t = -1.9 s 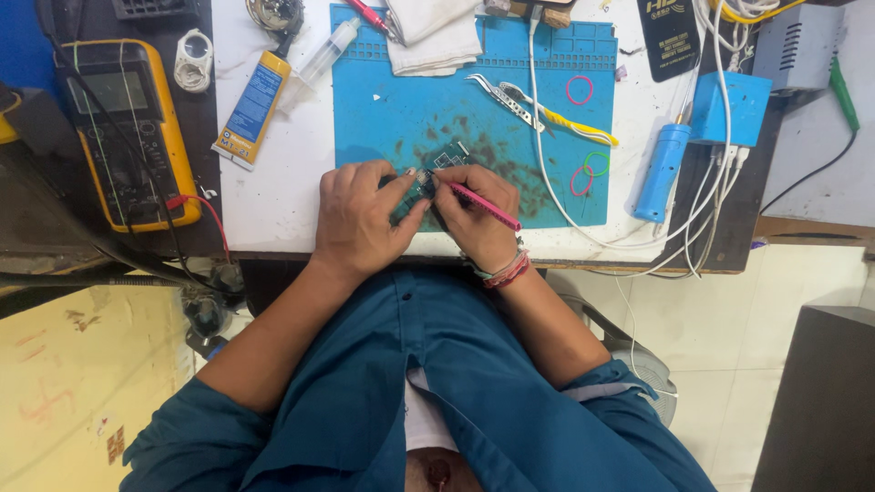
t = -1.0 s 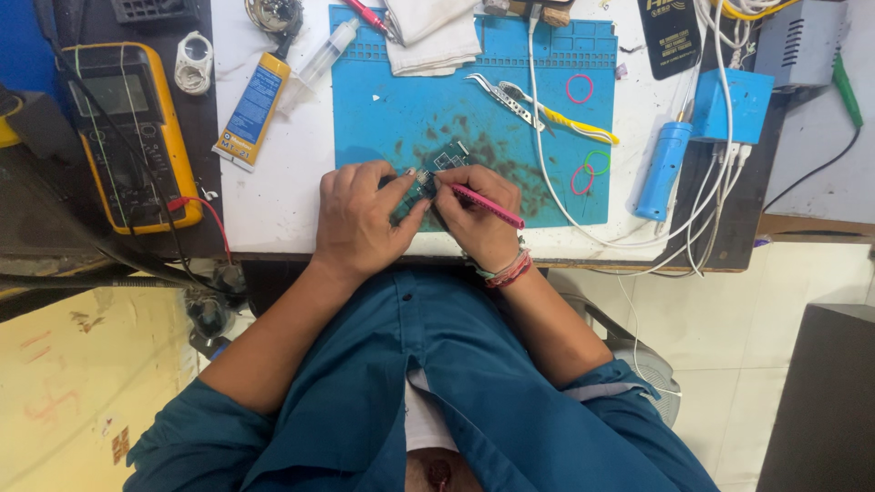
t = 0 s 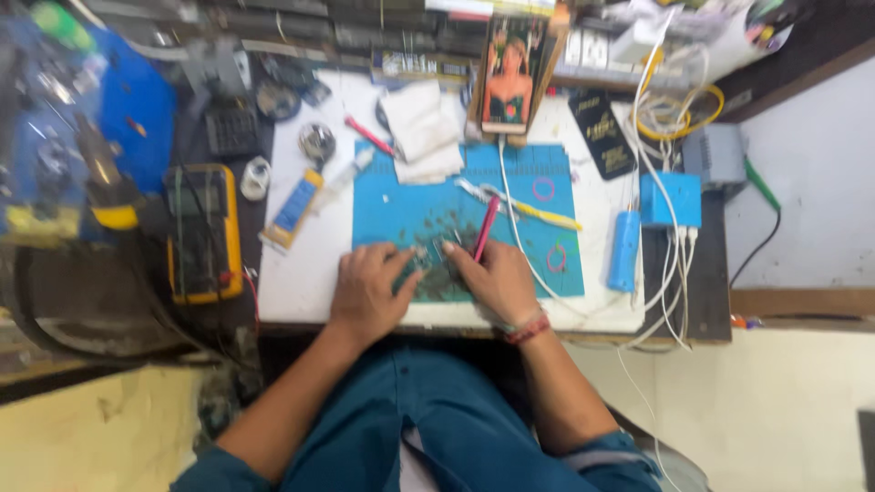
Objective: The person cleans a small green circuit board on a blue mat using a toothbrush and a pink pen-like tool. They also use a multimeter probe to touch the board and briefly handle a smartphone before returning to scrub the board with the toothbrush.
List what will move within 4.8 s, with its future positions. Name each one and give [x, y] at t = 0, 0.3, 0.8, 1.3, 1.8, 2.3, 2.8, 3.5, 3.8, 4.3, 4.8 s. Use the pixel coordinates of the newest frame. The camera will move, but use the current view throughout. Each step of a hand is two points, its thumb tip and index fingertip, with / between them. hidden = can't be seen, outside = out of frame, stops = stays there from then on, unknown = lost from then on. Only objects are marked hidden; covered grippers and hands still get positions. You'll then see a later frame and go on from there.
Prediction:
pink pen-like knife: [485, 230] [460, 233] stops
black corded soldering probe: hidden hidden hidden hidden hidden hidden [530, 241] [471, 298] [464, 295] [466, 297] [470, 299]
left hand: [418, 276]/[412, 250] [422, 284]/[415, 256] [404, 277]/[396, 243] [102, 137]/[69, 117] [173, 132]/[133, 151] [282, 240]/[276, 237] [437, 321]/[439, 285] [293, 236]/[258, 217] [400, 265]/[395, 240] [411, 273]/[408, 250] [412, 271]/[408, 248]
right hand: [454, 246]/[467, 259] [460, 184]/[489, 151] [460, 180]/[489, 143] [428, 286]/[443, 259] [425, 305]/[437, 283] [412, 298]/[424, 269] [513, 241]/[520, 211] [452, 280]/[457, 276] stops

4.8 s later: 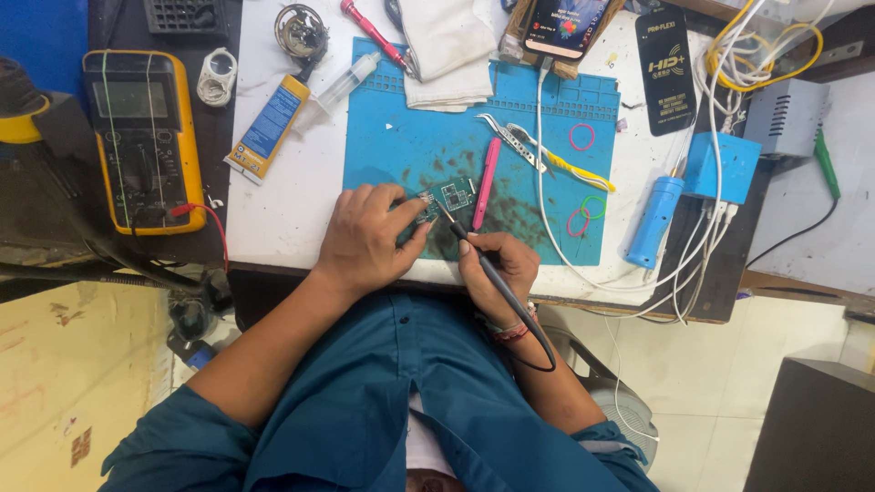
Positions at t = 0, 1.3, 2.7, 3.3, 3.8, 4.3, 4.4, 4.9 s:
yellow and white toothbrush: [561, 163] [561, 163] [561, 163] [562, 167] [562, 157] [609, 229] [569, 236] [461, 234]
right hand: [465, 241]/[472, 238] [463, 236]/[478, 231] [475, 232]/[491, 213] [493, 174]/[511, 158] [567, 168]/[569, 154] [598, 234]/[609, 215] [569, 247]/[576, 225] [479, 273]/[467, 233]

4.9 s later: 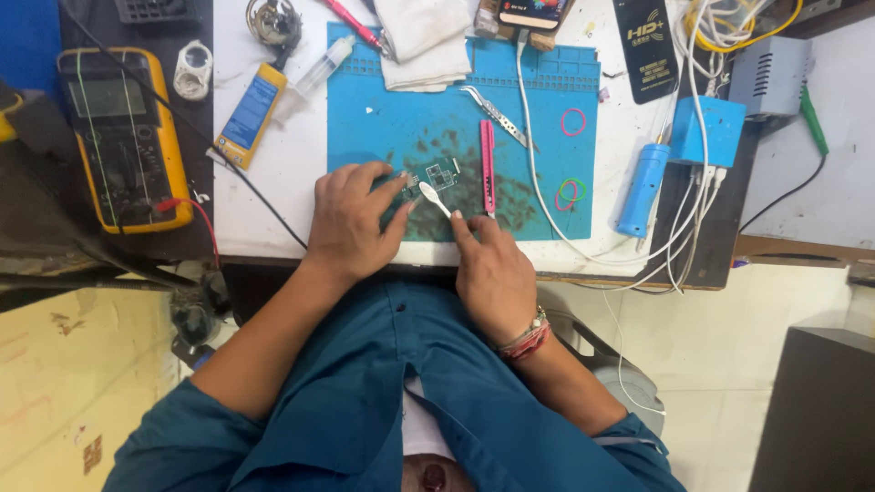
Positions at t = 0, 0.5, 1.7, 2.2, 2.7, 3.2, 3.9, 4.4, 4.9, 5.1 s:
yellow and white toothbrush: [450, 215] [434, 201] [436, 209] [435, 210] [434, 214] [438, 216] [436, 201] [434, 206] [433, 160] [469, 167]
right hand: [468, 252]/[455, 211] [446, 251]/[441, 209] [450, 243]/[442, 202] [449, 247]/[441, 207] [444, 248]/[438, 205] [448, 250]/[441, 206] [446, 252]/[443, 205] [450, 253]/[443, 208] [448, 206]/[444, 166] [468, 194]/[472, 161]

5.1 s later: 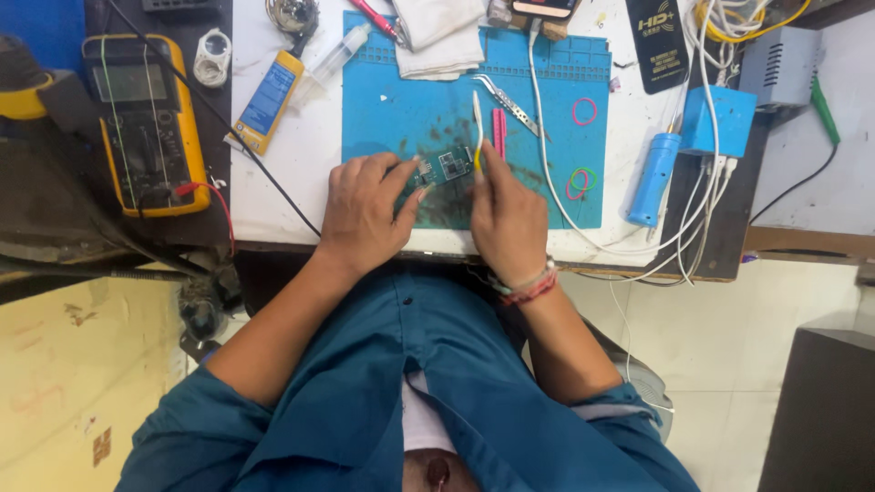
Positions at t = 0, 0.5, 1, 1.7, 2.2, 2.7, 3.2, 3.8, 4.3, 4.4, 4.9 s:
small green circuit board: [437, 168] [447, 176] [427, 153] [429, 172] stops
yellow and white toothbrush: [479, 153] [477, 204] [493, 201] [474, 206] [458, 203] [456, 206] [454, 185] [456, 189] [455, 187] [450, 171] [464, 166]
left hand: [419, 197]/[414, 163] [444, 194]/[434, 158] [442, 168]/[423, 198] [431, 194]/[424, 160] stops
right hand: [477, 179]/[481, 146] [481, 224]/[482, 196] [493, 222]/[497, 192] [477, 228]/[480, 194] [467, 245]/[460, 202] [463, 246]/[458, 203] [466, 234]/[461, 186] [468, 232]/[459, 183] [467, 229]/[460, 181] [468, 227]/[461, 179] [477, 206]/[472, 168]

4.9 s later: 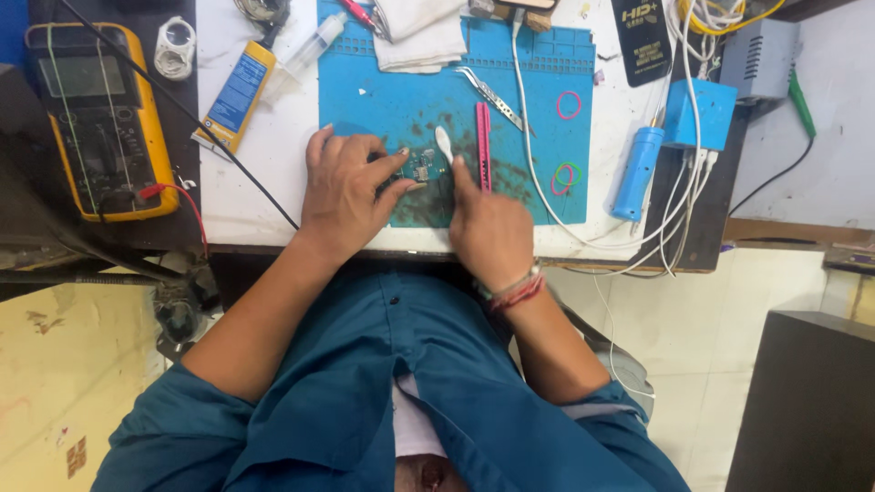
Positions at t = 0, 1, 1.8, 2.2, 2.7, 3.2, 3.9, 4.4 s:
yellow and white toothbrush: [451, 160] [431, 218] [430, 158] [426, 159] [431, 154] stops
left hand: [412, 188]/[406, 157] [420, 208]/[424, 207] [407, 190]/[403, 158] stops
right hand: [465, 201]/[459, 163] [433, 231]/[435, 197] [433, 182]/[429, 159] [429, 174]/[423, 156] [432, 175]/[427, 156] stops

